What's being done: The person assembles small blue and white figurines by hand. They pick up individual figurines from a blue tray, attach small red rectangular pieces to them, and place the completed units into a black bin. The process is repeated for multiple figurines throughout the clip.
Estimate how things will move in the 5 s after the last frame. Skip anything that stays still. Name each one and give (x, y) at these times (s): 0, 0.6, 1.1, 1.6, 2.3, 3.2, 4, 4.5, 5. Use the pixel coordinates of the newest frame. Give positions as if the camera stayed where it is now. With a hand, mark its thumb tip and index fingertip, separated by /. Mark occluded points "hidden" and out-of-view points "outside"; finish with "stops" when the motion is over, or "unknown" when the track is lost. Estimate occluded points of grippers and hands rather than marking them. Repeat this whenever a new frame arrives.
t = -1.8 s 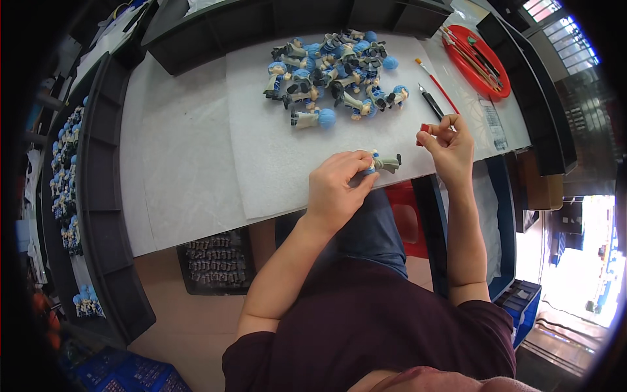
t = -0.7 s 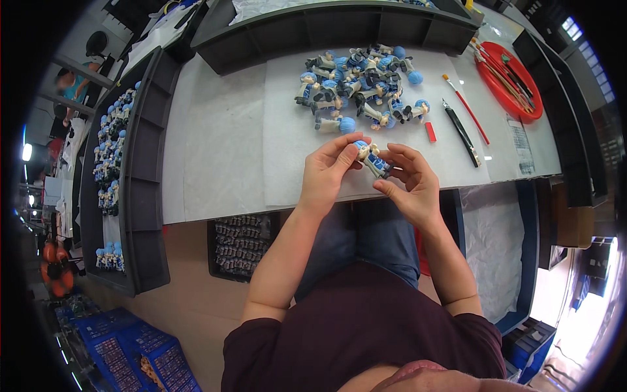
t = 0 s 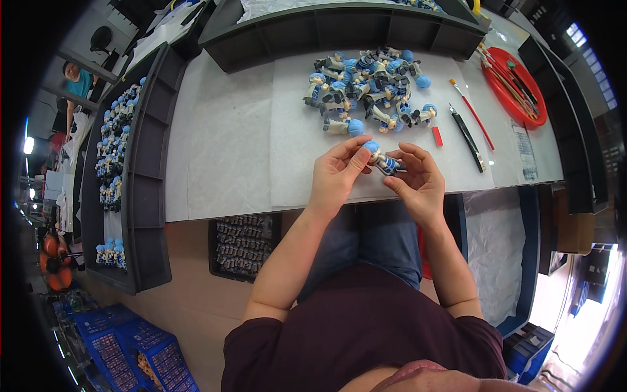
blue-haired figurine: (381, 159) (377, 158) (378, 159) (378, 163) (386, 166) (387, 167) (383, 169) (382, 176) (481, 209)
small red rectangular block: (437, 136) (437, 136) (437, 136) (437, 136) (439, 138) (417, 147) (436, 134) stops
left hand: (366, 153)/(367, 139) (362, 163)/(361, 129) (362, 165)/(363, 133) (365, 171)/(372, 146) (376, 173)/(378, 148) (375, 175)/(382, 156) (368, 161)/(377, 144) (357, 159)/(363, 158) (351, 157)/(355, 148)
right hand: (385, 179)/(398, 145) (387, 177)/(402, 145) (387, 179)/(404, 146) (402, 172)/(418, 145) (445, 141)/(436, 122) (420, 144)/(423, 135) (396, 187)/(412, 154) (392, 193)/(407, 168) (483, 212)/(479, 213)

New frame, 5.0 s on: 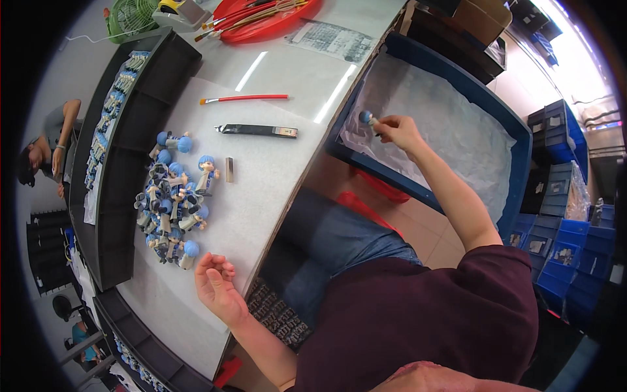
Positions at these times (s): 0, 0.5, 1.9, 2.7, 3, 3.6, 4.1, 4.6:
blue-haired figurine: (371, 122) (352, 142) (389, 125) (388, 127) (365, 133) (344, 148) hidden hidden
white paper liner sheet: (441, 137) (441, 137) (428, 130) (428, 126) stops
left hand: (209, 270)/(208, 254) (209, 268)/(208, 256) (349, 143)/(351, 143) (355, 134)/(342, 124) (361, 149)/(349, 152) (322, 221)/(318, 211) (278, 281)/(274, 274) (208, 268)/(201, 258)
right hand: (375, 123)/(376, 124) (343, 142)/(354, 142) (393, 125)/(387, 127) (391, 128)/(387, 127) (371, 136)/(370, 133) (344, 147)/(351, 145) (362, 129)/(364, 120) (219, 176)/(182, 169)

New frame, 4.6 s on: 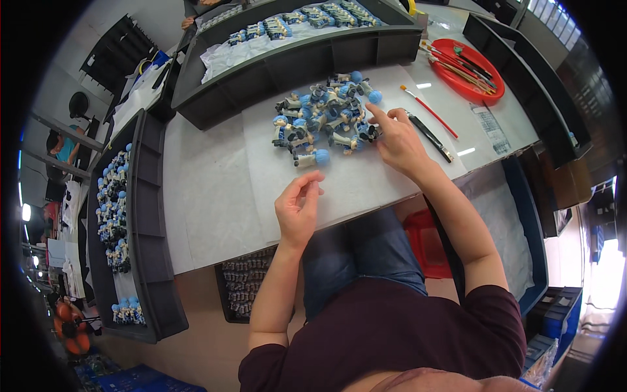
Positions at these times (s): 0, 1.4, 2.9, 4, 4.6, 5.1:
blue-haired figurine: (382, 127) (315, 188) (315, 182) (308, 187) (306, 187) (484, 187)
left hand: (315, 185)/(317, 173) (293, 182)/(302, 170) (296, 183)/(296, 164) (295, 184)/(289, 162) (297, 189)/(287, 167) (289, 189)/(285, 173)
right hand: (382, 139)/(372, 109) (323, 208)/(322, 185) (335, 189)/(332, 168) (326, 202)/(326, 173) (322, 206)/(323, 185) (481, 195)/(485, 191)

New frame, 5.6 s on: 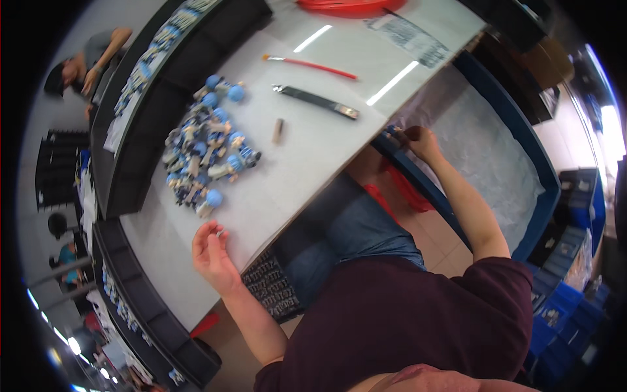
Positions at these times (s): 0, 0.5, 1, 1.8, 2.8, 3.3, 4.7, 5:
blue-haired figurine: (209, 203) (209, 206) (218, 211) (225, 223) (227, 221) (227, 225) (233, 225) (236, 222)
left hand: (212, 235)/(205, 223) (210, 208)/(199, 203) (235, 232)/(213, 227) (211, 225)/(208, 209) (214, 221)/(211, 207) (218, 225)/(213, 210) (240, 229)/(221, 204) (243, 228)/(225, 203)
right hand: (401, 135)/(407, 134) (403, 135)/(406, 121) (232, 224)/(227, 196) (240, 239)/(227, 209) (241, 238)/(230, 209) (240, 245)/(233, 218) (239, 227)/(224, 217) (243, 221)/(226, 215)

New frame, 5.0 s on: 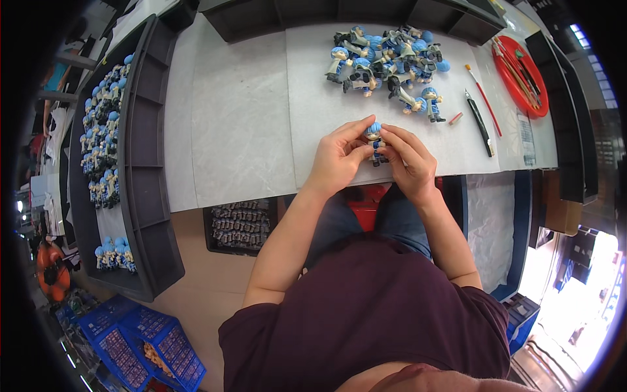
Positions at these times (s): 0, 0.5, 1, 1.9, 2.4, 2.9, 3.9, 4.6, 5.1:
blue-haired figurine: (376, 142) (373, 143) (373, 143) (370, 136) (370, 137) (372, 138) (374, 136) (371, 135) (411, 143)
left hand: (370, 150)/(374, 119) (368, 151)/(370, 119) (369, 150)/(370, 118) (363, 141)/(362, 112) (361, 137)/(364, 112) (358, 129)/(363, 114) (360, 128)/(361, 113) (356, 138)/(354, 109) (344, 138)/(345, 114)
right hand: (383, 146)/(384, 131) (383, 142)/(383, 132) (383, 142)/(382, 131) (373, 161)/(385, 123) (373, 162)/(385, 124) (372, 163)/(389, 122) (383, 154)/(397, 120) (399, 150)/(395, 118) (426, 156)/(432, 139)

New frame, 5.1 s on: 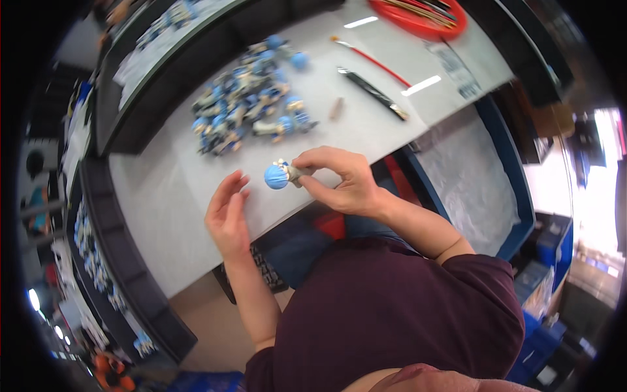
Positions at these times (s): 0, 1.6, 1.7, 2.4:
blue-haired figurine: (300, 115) (306, 123) (301, 130) (256, 175)
left hand: (239, 197)/(231, 175) (308, 122)/(290, 95) (306, 130)/(284, 100) (233, 174)/(233, 158)
right hand: (311, 175)/(304, 158) (364, 156)/(365, 130) (335, 166)/(334, 134) (268, 182)/(258, 173)

